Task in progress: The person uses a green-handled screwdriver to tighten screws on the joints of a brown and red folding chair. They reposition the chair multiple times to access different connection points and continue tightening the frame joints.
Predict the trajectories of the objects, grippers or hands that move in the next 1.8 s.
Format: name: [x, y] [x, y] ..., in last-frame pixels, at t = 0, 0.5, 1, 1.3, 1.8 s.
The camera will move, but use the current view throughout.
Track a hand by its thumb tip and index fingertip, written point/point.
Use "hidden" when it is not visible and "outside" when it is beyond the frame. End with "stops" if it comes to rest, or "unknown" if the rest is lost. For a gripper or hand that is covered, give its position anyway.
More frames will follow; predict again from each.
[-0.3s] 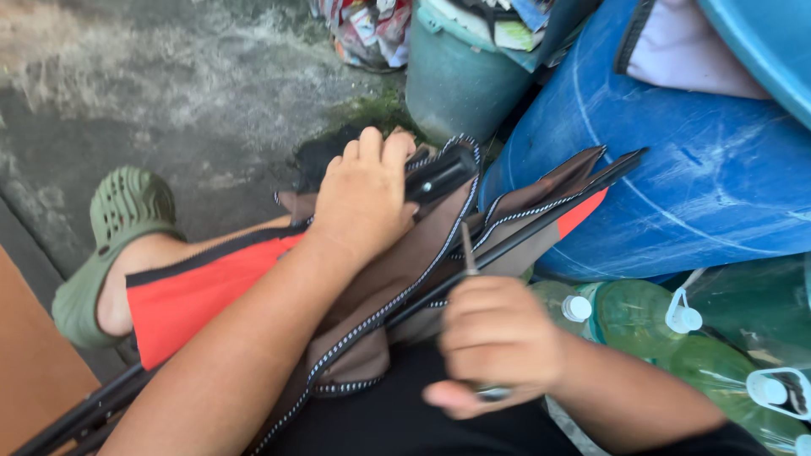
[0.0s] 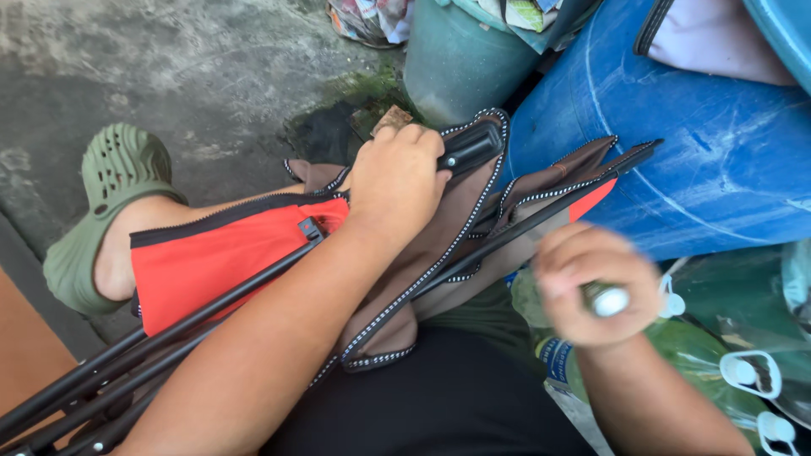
green-handled screwdriver: [603, 299] [502, 167] [509, 156] [527, 140] [517, 130]
brown and red folding chair: [387, 279] [405, 282] [409, 279] [401, 273] [394, 268]
left hand: [448, 177]/[438, 154] [444, 186]/[432, 172] [423, 170]/[422, 141] [434, 186]/[408, 160] [419, 191]/[405, 161]
right hand: [549, 272]/[575, 265] [473, 181]/[463, 152] [471, 167]/[476, 135] [485, 152]/[496, 116] [474, 149]/[477, 130]

